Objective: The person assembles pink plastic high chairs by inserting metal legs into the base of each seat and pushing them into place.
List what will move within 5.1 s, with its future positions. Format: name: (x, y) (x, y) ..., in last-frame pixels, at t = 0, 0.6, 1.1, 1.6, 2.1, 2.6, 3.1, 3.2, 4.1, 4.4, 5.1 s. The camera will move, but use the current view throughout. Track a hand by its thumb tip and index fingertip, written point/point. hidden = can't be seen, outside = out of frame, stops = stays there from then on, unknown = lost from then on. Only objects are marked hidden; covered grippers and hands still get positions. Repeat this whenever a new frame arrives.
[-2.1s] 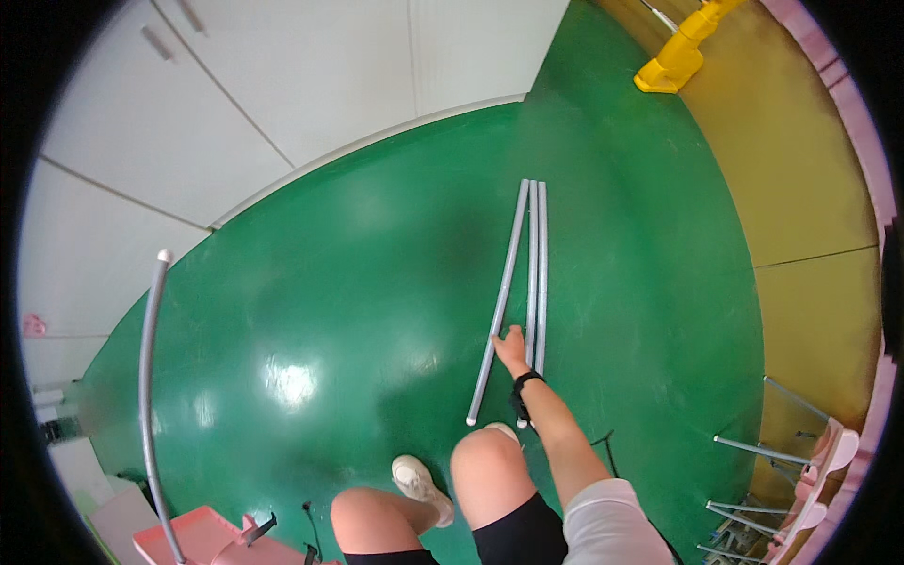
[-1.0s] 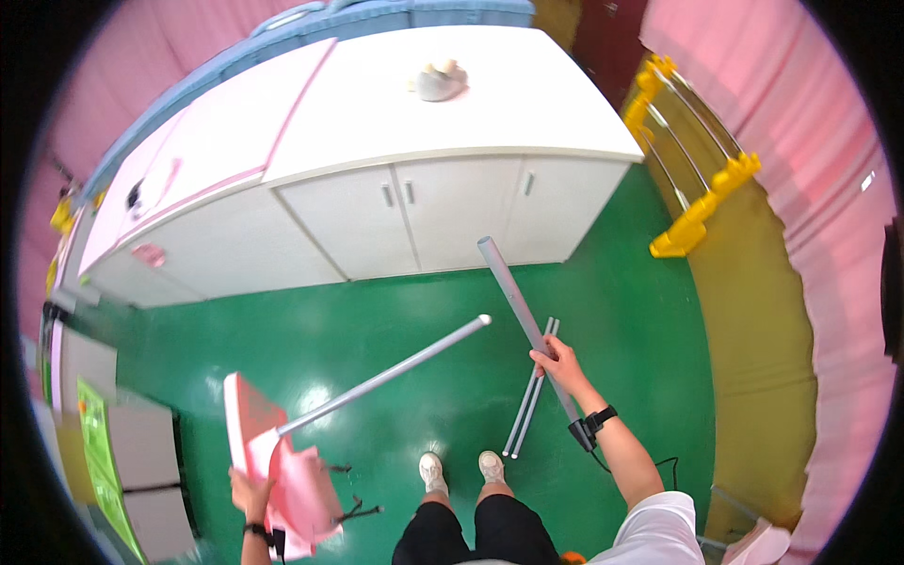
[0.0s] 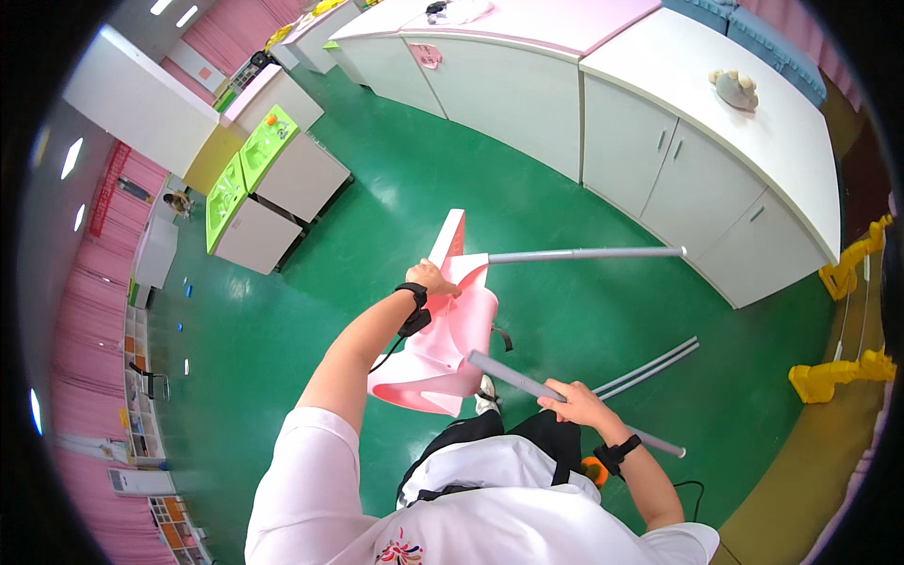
pink plastic high chair: (445, 336) (457, 369) (448, 351) (447, 346) (442, 349) (428, 348) (421, 350) (421, 351) (418, 349) stops
gray metal chair leg: (572, 405) (573, 416) (593, 383) (602, 355) (589, 370) (575, 359) (562, 350) (562, 352) (548, 357) (543, 354) (533, 351)
left hand: (457, 299)/(425, 274) (462, 331)/(425, 317) (448, 307)/(409, 297) (445, 305)/(408, 295) (439, 310)/(402, 302) (422, 312)/(386, 305) (408, 314)/(374, 310) stops
right hand: (543, 404)/(548, 397) (533, 410)/(552, 413) (527, 374)/(561, 379) (523, 364)/(563, 360) (512, 376)/(551, 372) (469, 377)/(492, 366) (460, 371)/(468, 363) (458, 372)/(466, 364) (439, 377)/(450, 369) (437, 376)/(449, 367) (434, 371)/(443, 364)

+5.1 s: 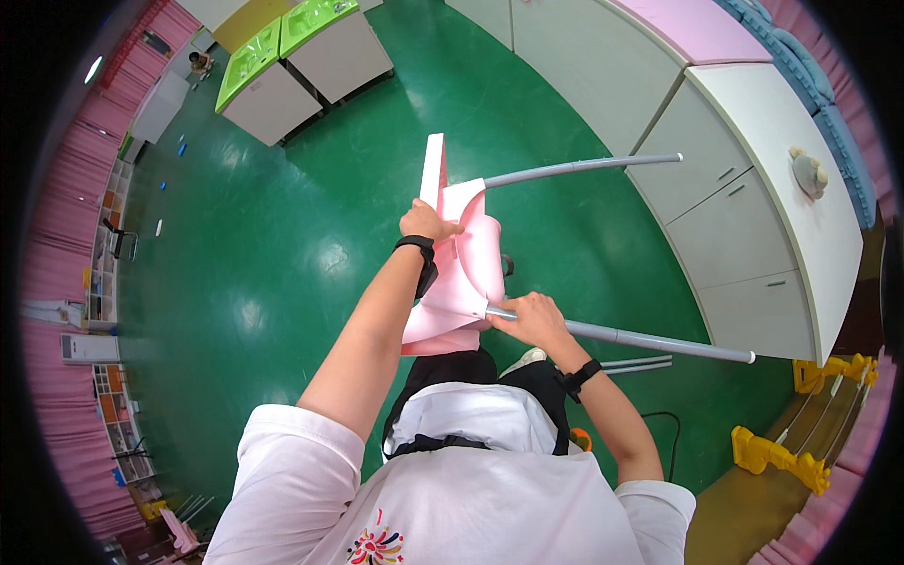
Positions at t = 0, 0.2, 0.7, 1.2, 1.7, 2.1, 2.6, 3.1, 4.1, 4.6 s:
pink plastic high chair: (460, 271) (458, 273) (454, 276) (443, 241) (417, 225) (434, 239) (435, 231) (365, 270) (386, 231) (385, 246)
gray metal chair leg: (621, 336) (619, 335) (615, 332) (575, 276) (569, 230) (577, 228) (551, 215) (480, 203) (481, 106) (469, 122)
gray metal chair leg: (616, 363) (616, 363) (616, 363) (616, 363) (616, 363) (616, 363) (616, 363) (616, 363) (594, 328) (596, 325)
left hand: (460, 231)/(417, 211) (460, 235)/(416, 213) (454, 234)/(409, 216) (446, 206)/(408, 195) (396, 295)/(407, 278) (420, 300)/(413, 289) (436, 265)/(418, 254) (325, 242)/(327, 238) (391, 237)/(386, 232) (393, 239)/(386, 233)
right hand: (495, 319)/(502, 312) (495, 319)/(500, 312) (490, 321)/(490, 310) (468, 274)/(467, 251) (468, 215)/(476, 204) (493, 209)/(500, 208) (484, 216)/(489, 210) (541, 348)/(543, 350) (585, 321)/(587, 331) (588, 323)/(589, 329)

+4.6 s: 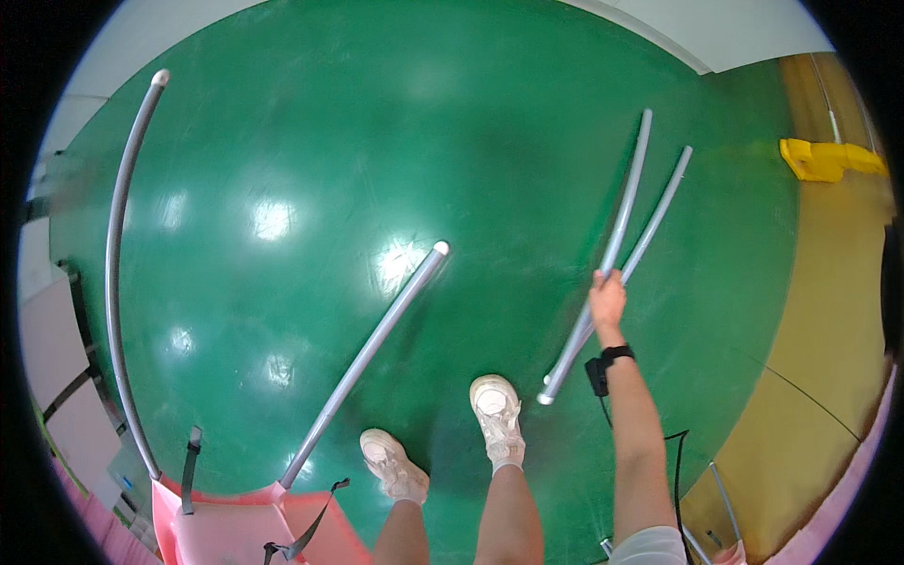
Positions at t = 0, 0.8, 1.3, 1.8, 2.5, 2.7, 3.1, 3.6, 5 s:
pink plastic high chair: (254, 530) (258, 543) (279, 506) (326, 290) (297, 345) (292, 345) stops
gray metal chair leg: (113, 268) (111, 274) (181, 249) (329, 184) (301, 236) (302, 227) stops
gray metal chair leg: (610, 257) (507, 348) (500, 308) (447, 204) (414, 309) (411, 308) (410, 305) (398, 311) (407, 306)
left hand: (246, 516)/(237, 512) (264, 543)/(252, 539) (266, 498)/(256, 495) (308, 305)/(307, 316) (330, 361)/(316, 354) stops
right hand: (598, 271)/(607, 275) (523, 404)/(529, 404) (484, 247)/(499, 247) (449, 209)/(456, 195) (395, 323)/(375, 320) (390, 324)/(374, 323) (379, 331)/(363, 329) (362, 347)/(357, 340) (367, 341)/(379, 330)

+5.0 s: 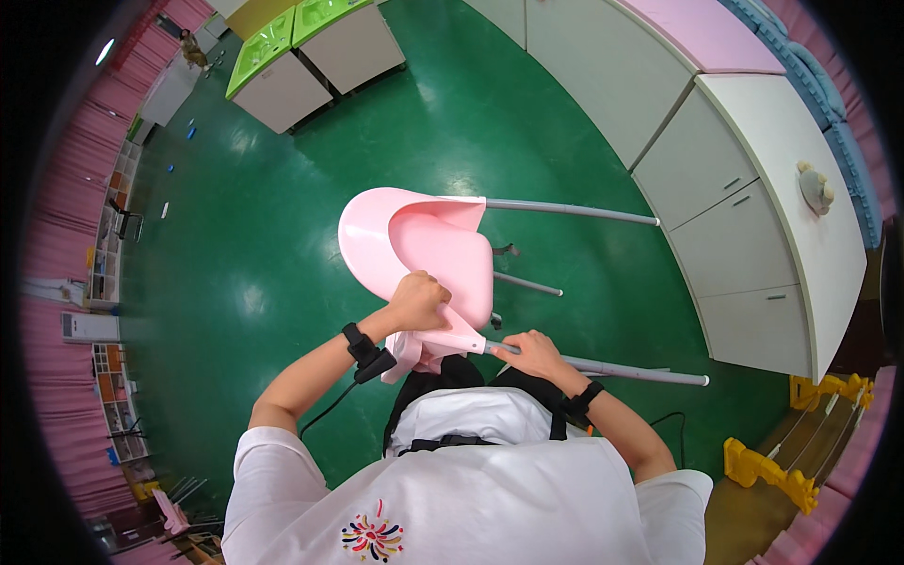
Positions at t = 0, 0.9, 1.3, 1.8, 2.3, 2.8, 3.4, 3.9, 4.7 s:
pink plastic high chair: (422, 264) (420, 265) (421, 267) (425, 260) (460, 272) (478, 267) (424, 281) stops
gray metal chair leg: (573, 209) (567, 208) (566, 208) (568, 202) (575, 237) (575, 241) (536, 256) (533, 239) (535, 238)
gray metal chair leg: (597, 367) (593, 362) (593, 360) (595, 347) (605, 299) (616, 268) (526, 178) (454, 166) (459, 165)
gray metal chair leg: (653, 370) (653, 370) (653, 370) (653, 370) (653, 370) (653, 370) (653, 370) (599, 379) (549, 377)
left hand: (442, 325)/(439, 307) (439, 321)/(439, 305) (440, 322)/(439, 304) (444, 307)/(437, 289) (411, 370)/(427, 362) (432, 363)/(419, 358) (377, 305)/(370, 307) (380, 294)/(376, 293) (377, 300)/(378, 296)
right hand: (494, 351)/(505, 353) (488, 347)/(501, 348) (487, 346)/(495, 338) (492, 333)/(491, 320) (499, 288)/(505, 278) (521, 251)/(517, 245) (549, 341)/(553, 335) (568, 391)/(571, 402) (541, 388)/(545, 395)

